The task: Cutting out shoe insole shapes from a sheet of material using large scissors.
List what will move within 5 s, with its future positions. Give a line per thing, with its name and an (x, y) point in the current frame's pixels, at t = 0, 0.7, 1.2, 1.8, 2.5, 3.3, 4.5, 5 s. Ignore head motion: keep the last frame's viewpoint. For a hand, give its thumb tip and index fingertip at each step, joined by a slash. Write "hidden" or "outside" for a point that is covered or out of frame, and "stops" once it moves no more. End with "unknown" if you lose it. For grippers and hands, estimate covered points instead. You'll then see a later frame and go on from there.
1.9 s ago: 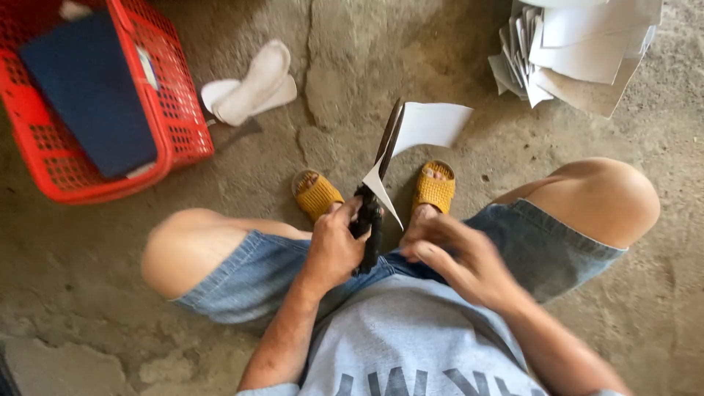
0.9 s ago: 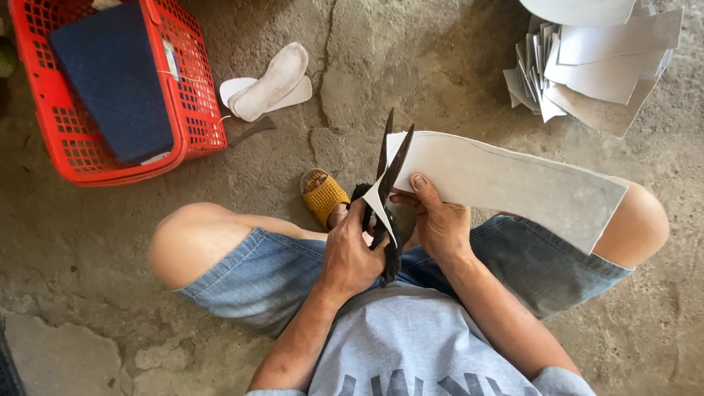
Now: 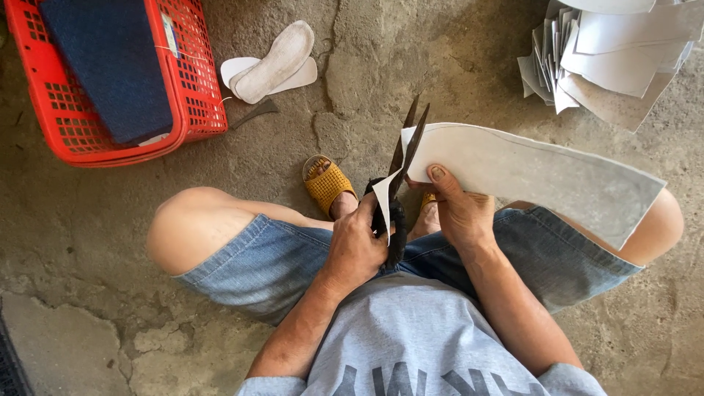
large black-handled scissors: (396, 181) (401, 188) (403, 188) (408, 191) (406, 193) (407, 197) (394, 193) (392, 193)
white insole cut from a narrow sheet: (528, 176) (537, 144) (535, 136) (546, 142) (539, 123) (528, 116) (479, 97) (476, 92)
left hand: (399, 225)/(386, 193) (400, 227)/(390, 198) (399, 230)/(387, 194) (397, 237)/(387, 201) (397, 241)/(386, 199) (391, 239)/(384, 208) (394, 232)/(386, 204) (387, 229)/(378, 199)
right hand: (426, 166)/(437, 154) (457, 160)/(460, 149) (451, 160)/(453, 149) (464, 155)/(464, 147) (454, 161)/(457, 152) (455, 162)/(456, 157) (485, 154)/(518, 128) (458, 156)/(464, 105)

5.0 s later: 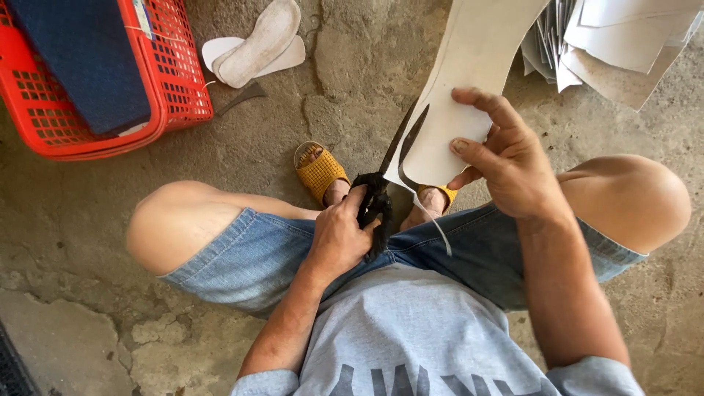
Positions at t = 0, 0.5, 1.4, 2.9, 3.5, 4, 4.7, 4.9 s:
large black-handled scissors: (386, 180) (393, 169) (396, 167) (395, 174) (393, 173) (392, 170) (384, 165) (390, 167)
white insole cut from a narrow sheet: (473, 72) (480, 60) (475, 57) (459, 71) (452, 72) (447, 72) (446, 100) (461, 103)
left hand: (381, 218)/(371, 187) (386, 215)/(377, 178) (395, 206)/(386, 170) (393, 208)/(382, 185) (388, 209)/(381, 181) (391, 204)/(384, 177) (382, 198)/(371, 169) (385, 202)/(373, 172)
right hand: (454, 142)/(460, 86) (463, 114)/(489, 60) (457, 113)/(483, 62) (453, 123)/(464, 74) (442, 133)/(463, 74) (434, 139)/(455, 84) (465, 111)/(479, 79) (497, 94)/(462, 100)

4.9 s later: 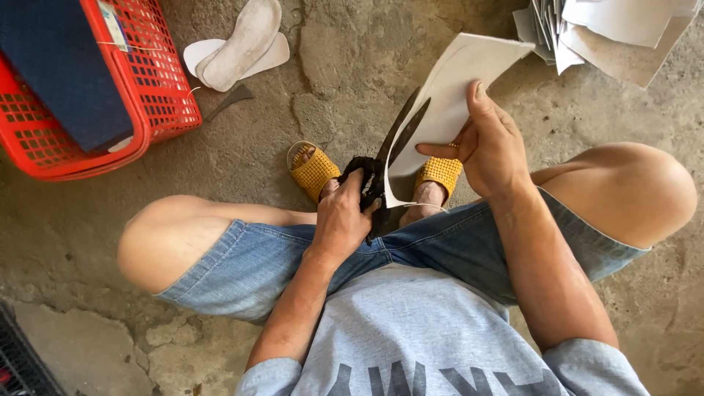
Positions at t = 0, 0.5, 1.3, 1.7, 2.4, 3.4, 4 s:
white insole cut from a narrow sheet: (449, 97) (440, 98) (439, 98) (442, 96) (427, 106) (428, 120) (420, 125)
thin white offcut strip: hidden hidden hidden (368, 197) (360, 204) (364, 218) (366, 235)
right hand: (485, 87)/(450, 93) (461, 91)/(433, 100) (459, 99)/(434, 104) (456, 102)/(430, 105) (439, 114)/(420, 113) (440, 107)/(427, 109) (428, 115)/(419, 120)

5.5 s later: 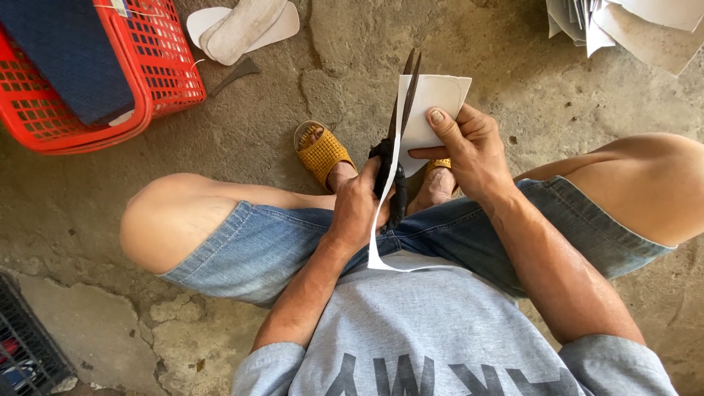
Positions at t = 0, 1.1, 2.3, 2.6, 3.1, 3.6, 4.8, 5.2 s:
large black-handled scissors: (396, 143) (399, 144) (407, 153) (408, 153) (404, 153) (403, 156) (384, 134) (387, 133)
white insole cut from a narrow sheet: (426, 121) (448, 135) (461, 135) (462, 132) (457, 137) (456, 142) (531, 68) (522, 90)
thin white offcut strip: (373, 242) (352, 270) (372, 261) (346, 221) (342, 237) (319, 161) (356, 111) (354, 116)
left hand: (396, 186)/(389, 163) (395, 193)/(386, 163) (393, 200)/(383, 165) (397, 194)/(385, 169) (398, 195)/(383, 167) (398, 196)/(384, 159) (384, 180)/(380, 154) (400, 182)/(385, 141)
right hand: (428, 110)/(420, 113) (441, 124)/(438, 129) (452, 130)/(461, 138) (454, 128)/(448, 124) (452, 130)/(465, 135) (449, 139)/(456, 138) (425, 112)/(421, 104) (415, 109)/(417, 103)

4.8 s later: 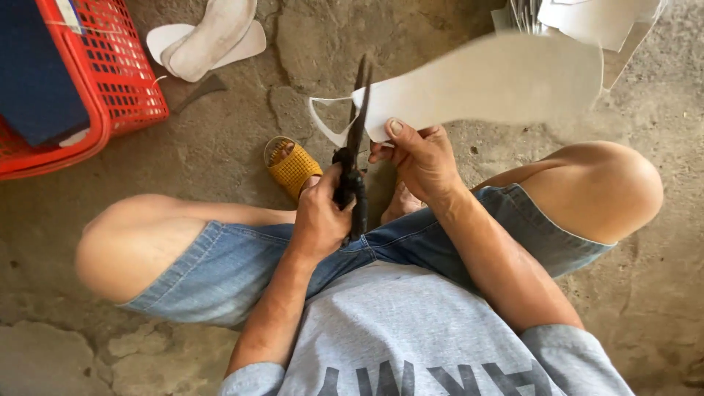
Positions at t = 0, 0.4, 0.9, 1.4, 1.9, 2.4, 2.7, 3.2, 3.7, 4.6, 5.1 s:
large black-handled scissors: (353, 148) (356, 147) (350, 148) (356, 150) (363, 150) (371, 153) (372, 154) (370, 158) (370, 159) (345, 99) (375, 125)
white insole cut from a narrow sheet: (484, 86) (479, 105) (481, 108) (498, 83) (505, 65) (499, 45) (499, 43) (482, 50) (479, 52) outside (412, 1)
thin white offcut strip: (324, 126) (327, 130) (324, 133) (335, 129) (343, 134) (356, 138) (359, 142) (355, 147) (356, 145) (337, 44) (337, 44)
left hand: (356, 193)/(350, 168) (371, 194)/(354, 155) (366, 189)/(353, 161) (366, 191)/(355, 164) (367, 195)/(356, 169) (369, 202)/(357, 176) (370, 205)/(358, 176) (370, 210)/(357, 179) (368, 207)/(357, 179) (354, 121)/(335, 118) (354, 102)/(359, 101)
right hand: (391, 127)/(387, 119) (381, 124)/(383, 118) (377, 129)/(380, 116) (384, 126)/(386, 112) (386, 123)/(385, 117) (397, 124)/(396, 107) (398, 128)/(399, 112) (390, 140)/(389, 119) (391, 138)/(391, 121) (460, 26)/(464, 20) (419, 78)/(419, 73)

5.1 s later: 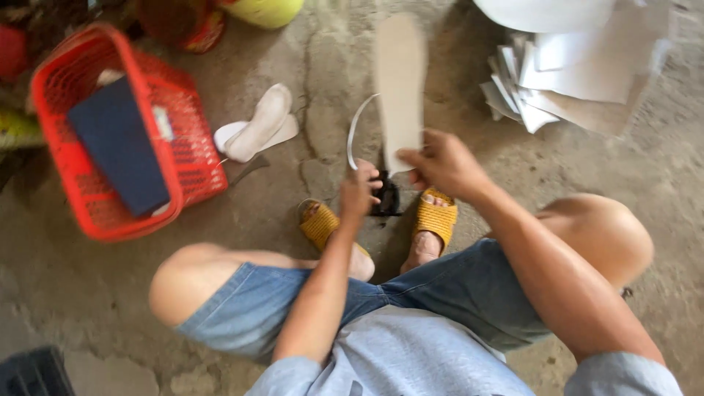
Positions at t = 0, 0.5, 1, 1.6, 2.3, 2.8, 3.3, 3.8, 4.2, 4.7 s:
large black-handled scissors: (385, 187) (382, 180) (382, 180) (385, 175) (390, 192) (333, 193) (303, 187) (300, 183) (287, 187) (327, 203)
white insole cut from a narrow sheet: (400, 93) (273, 110) (254, 114) stops
wide white rectangular sheet: (544, 13) (544, 13) (544, 13) outside (505, 61) (417, 89) (348, 144) (343, 160) (360, 170) (434, 120)
left hand: (365, 170)/(372, 168) (273, 137)/(273, 137) (370, 200)/(366, 199) (381, 204)/(368, 198) (396, 214)/(389, 214) (366, 207)/(356, 186) (349, 187)/(334, 183) (336, 197)/(325, 193) (333, 189)/(321, 182) (367, 218)/(354, 208)
right hand: (401, 154)/(405, 149) (429, 135)/(430, 122) (559, 62)/(563, 73) (618, 12)/(612, 8) (601, 20)/outside (455, 138)/(469, 116) (379, 211)/(380, 195) (413, 174)/(422, 142) (384, 197)/(383, 194) (427, 156)/(434, 153)

